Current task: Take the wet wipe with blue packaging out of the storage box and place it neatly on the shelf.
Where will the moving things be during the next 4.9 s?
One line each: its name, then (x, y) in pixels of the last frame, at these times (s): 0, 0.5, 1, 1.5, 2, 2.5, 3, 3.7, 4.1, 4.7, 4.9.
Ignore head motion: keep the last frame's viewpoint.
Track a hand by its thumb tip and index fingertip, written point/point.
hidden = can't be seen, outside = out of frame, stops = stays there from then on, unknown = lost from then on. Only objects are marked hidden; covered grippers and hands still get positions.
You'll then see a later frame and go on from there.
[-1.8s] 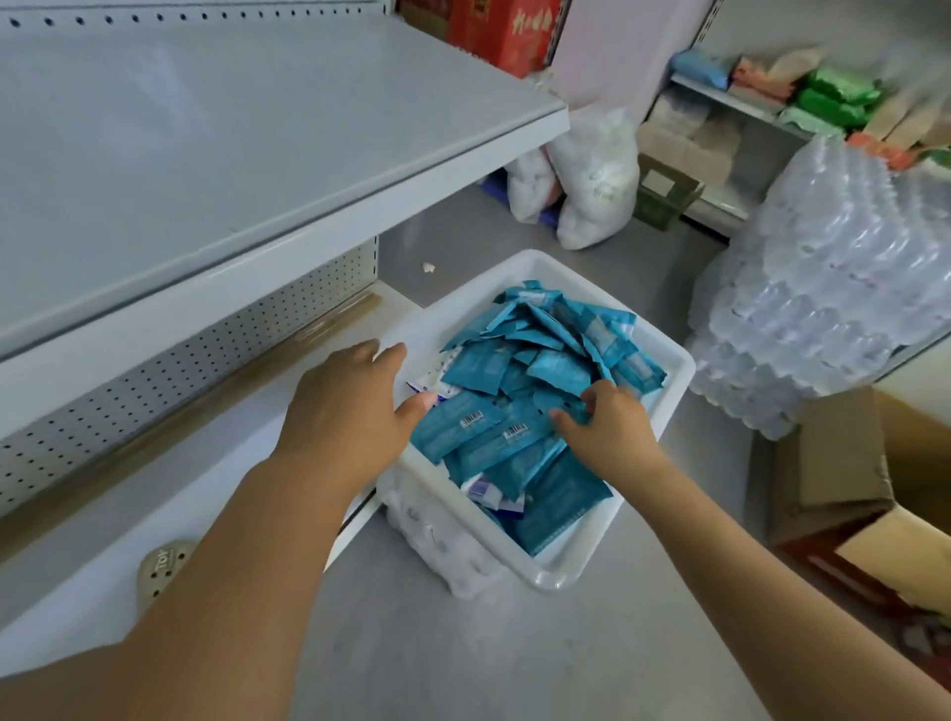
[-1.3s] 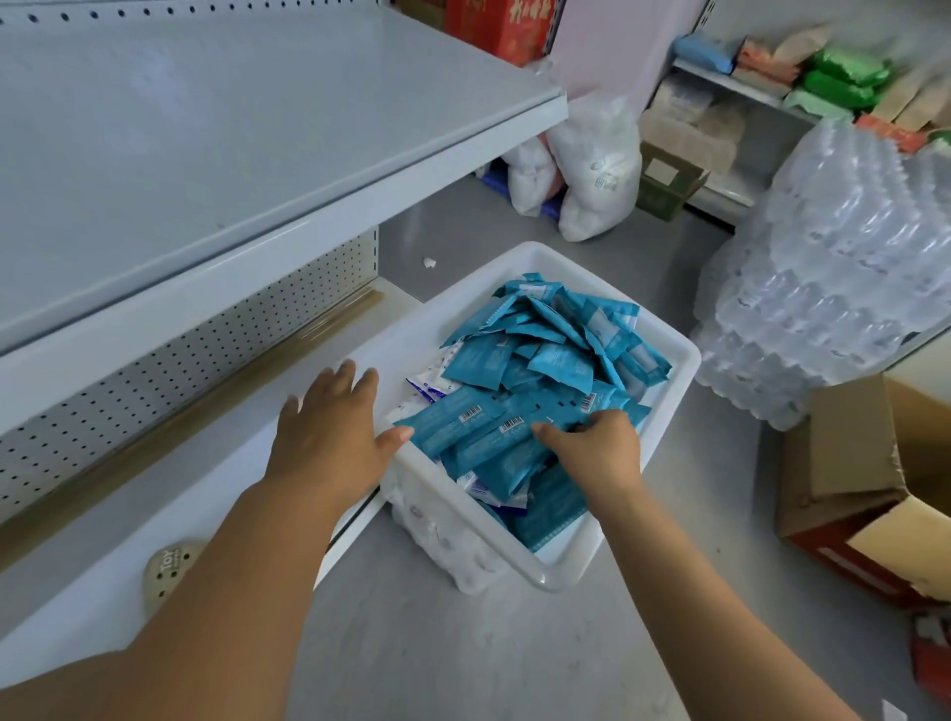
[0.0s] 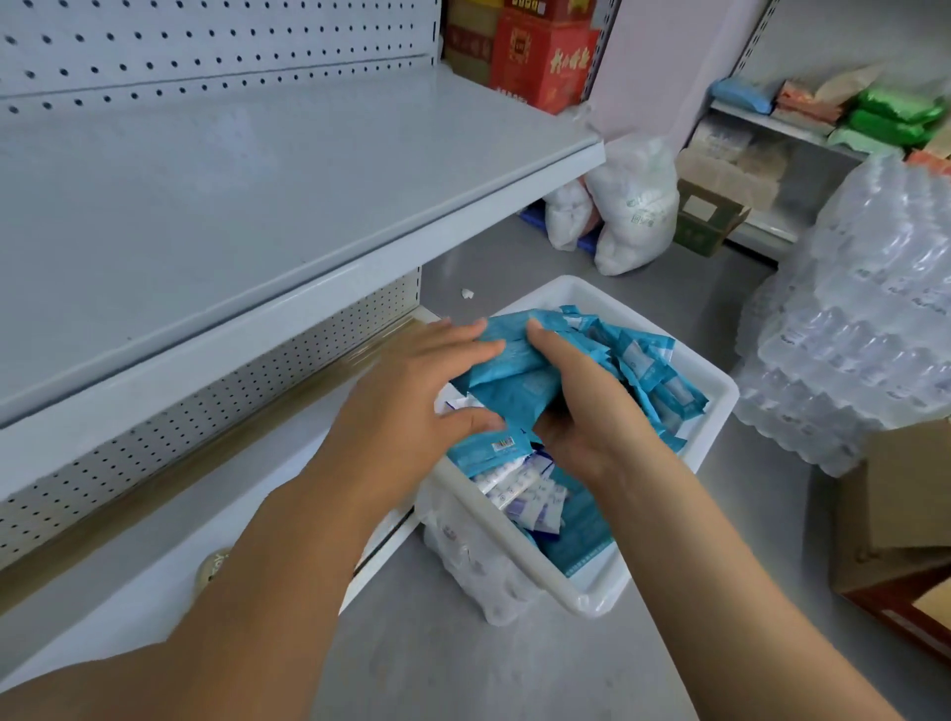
blue wet wipe pack: (520, 384) outside outside outside outside outside outside outside outside outside hidden
blue wet wipe pack: (514, 361) outside hidden hidden hidden outside outside hidden hidden hidden hidden
blue wet wipe pack: (513, 342) outside outside outside outside outside outside outside hidden hidden hidden
left hand: (504, 423)/(498, 336) outside unknown
right hand: (525, 330)/(507, 336) outside unknown

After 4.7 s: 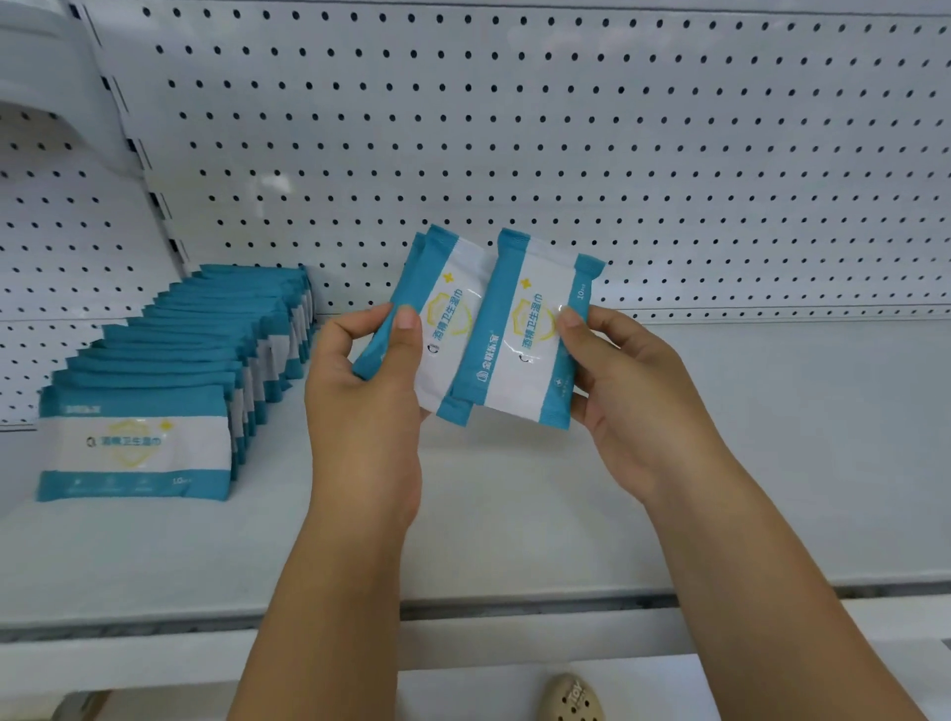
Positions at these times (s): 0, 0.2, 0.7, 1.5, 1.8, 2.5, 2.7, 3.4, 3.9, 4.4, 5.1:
blue wet wipe pack: (529, 327) (487, 332) (270, 363) (64, 467) (65, 517) (65, 517) (65, 517) hidden hidden hidden hidden
blue wet wipe pack: (443, 317) (398, 314) (211, 290) outside (33, 362) (253, 383) (229, 416) (159, 468) (101, 479) stops
blue wet wipe pack: (404, 297) (344, 293) (71, 282) outside outside outside outside outside (1, 341) (325, 336) (363, 301)
left hand: (407, 312)/(400, 312) (347, 304)/(338, 305) (97, 297)/(88, 305) outside outside outside outside outside (34, 347)/outside (181, 334)/(137, 312) (211, 357)/(113, 361)
right hand: (560, 316)/(546, 314) (522, 326)/(518, 318) (309, 374)/(365, 344) (106, 486)/(156, 399) (125, 392)/(169, 365) (223, 380)/(254, 360) (196, 419)/(231, 323) (90, 503)/(136, 426) (200, 351)/(244, 326) (365, 339)/(375, 317) (370, 297)/(406, 282)

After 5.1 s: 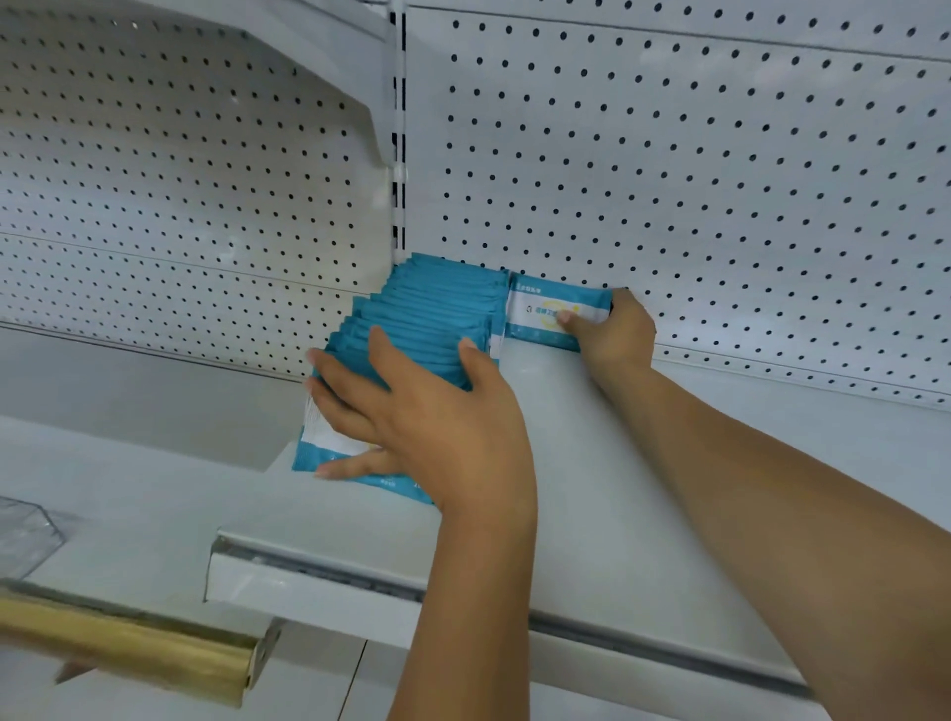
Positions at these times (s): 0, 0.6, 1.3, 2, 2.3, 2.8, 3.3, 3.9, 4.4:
left hand: (466, 349)/(382, 336) (484, 367)/(391, 336) (902, 586)/(830, 493) outside outside outside outside outside outside
right hand: (560, 311)/(592, 301) (604, 351)/(619, 353) outside outside outside outside outside outside outside

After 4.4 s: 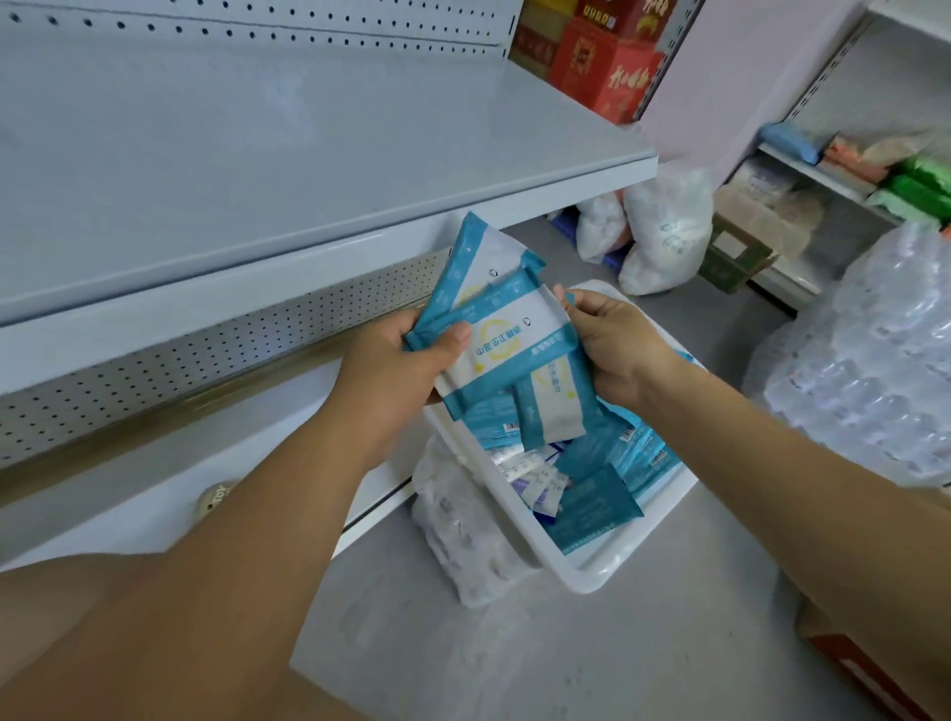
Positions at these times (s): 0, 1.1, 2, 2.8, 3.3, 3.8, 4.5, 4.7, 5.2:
bunch of blue wet wipe packs: (505, 334) outside outside outside outside outside outside outside outside
left hand: (467, 325)/(468, 324) outside outside unknown
right hand: (545, 293)/(538, 309) outside outside outside outside outside outside outside outside

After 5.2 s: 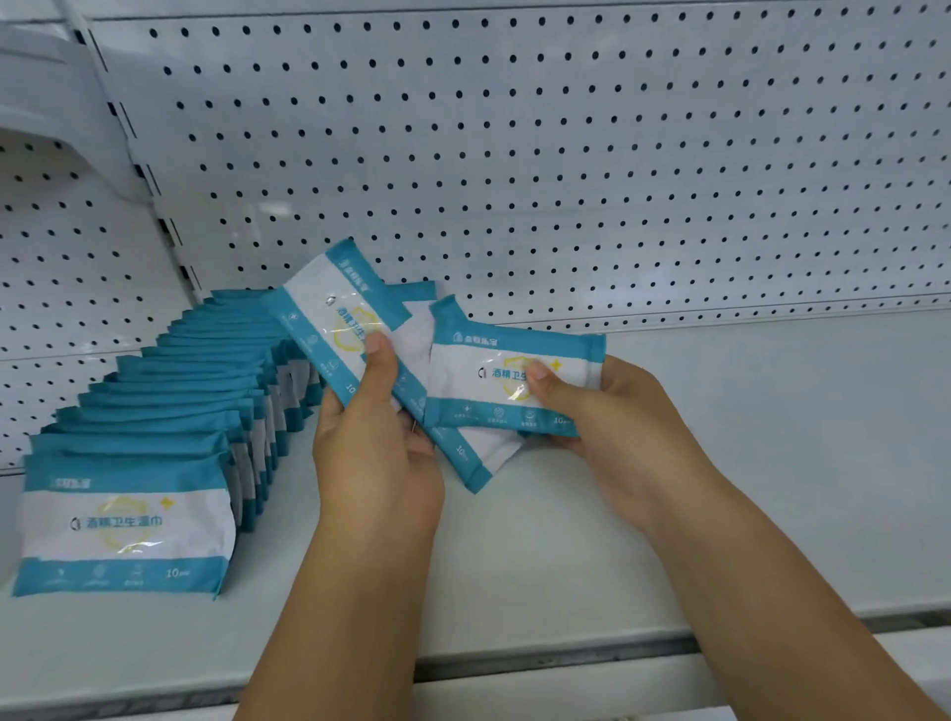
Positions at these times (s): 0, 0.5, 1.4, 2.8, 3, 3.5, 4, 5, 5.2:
bunch of blue wet wipe packs: (441, 369) (445, 350) (504, 347) (403, 358) (386, 328) (371, 333) (366, 337) hidden hidden
left hand: (394, 334)/(389, 324) (413, 337)/(386, 311) (387, 289)/(463, 287) (413, 429)/(363, 414) (403, 427)/(360, 429) (400, 406)/(362, 420) (465, 397)/(404, 375) outside outside
right hand: (526, 370)/(521, 359) (536, 352)/(536, 340) (554, 354)/(550, 340) (436, 350)/(459, 326) (410, 323)/(438, 301) (403, 340)/(439, 314) (490, 383)/(495, 348) outside outside

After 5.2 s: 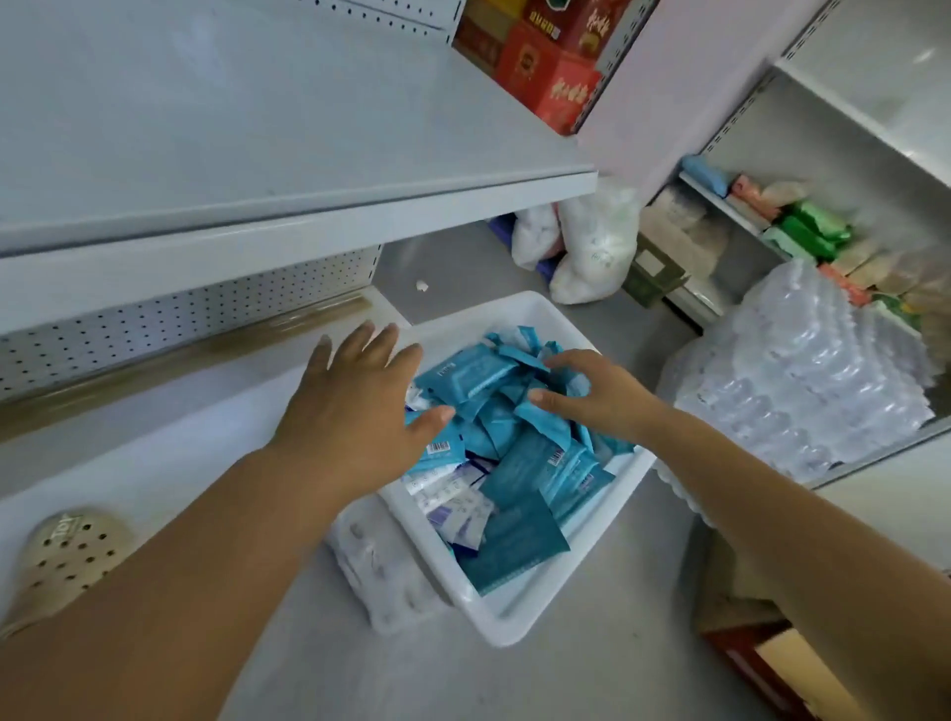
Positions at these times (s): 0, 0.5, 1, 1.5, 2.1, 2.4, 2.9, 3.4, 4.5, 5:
blue wet wipe pack: hidden (578, 376) (571, 369) (575, 359) (495, 374) (546, 382) (538, 390) (486, 413) (375, 388) (372, 387)
blue wet wipe pack: hidden hidden hidden (496, 388) (420, 418) (428, 393) (420, 384) (434, 382) (385, 457) (385, 456)
blue wet wipe pack: hidden hidden (588, 425) (552, 455) (478, 488) (472, 506) (472, 506) (472, 506) (455, 492) (478, 478)
left hand: (448, 399)/(417, 340) (432, 444)/(385, 387) (435, 424)/(390, 388) (495, 384)/(465, 375) (443, 396)/(431, 381) (408, 380)/(395, 376) (400, 361)/(388, 365) (445, 349)/(443, 362) (382, 374)/(368, 363) (376, 371)/(369, 365)
right hand: (531, 395)/(542, 365) (527, 430)/(546, 388) (590, 364)/(587, 369) (609, 370)/(584, 372) (536, 369)/(513, 370) (581, 375)/(561, 376) (589, 363)/(560, 374) (522, 344)/(485, 365) (444, 480)/(480, 463) (475, 469)/(483, 463)

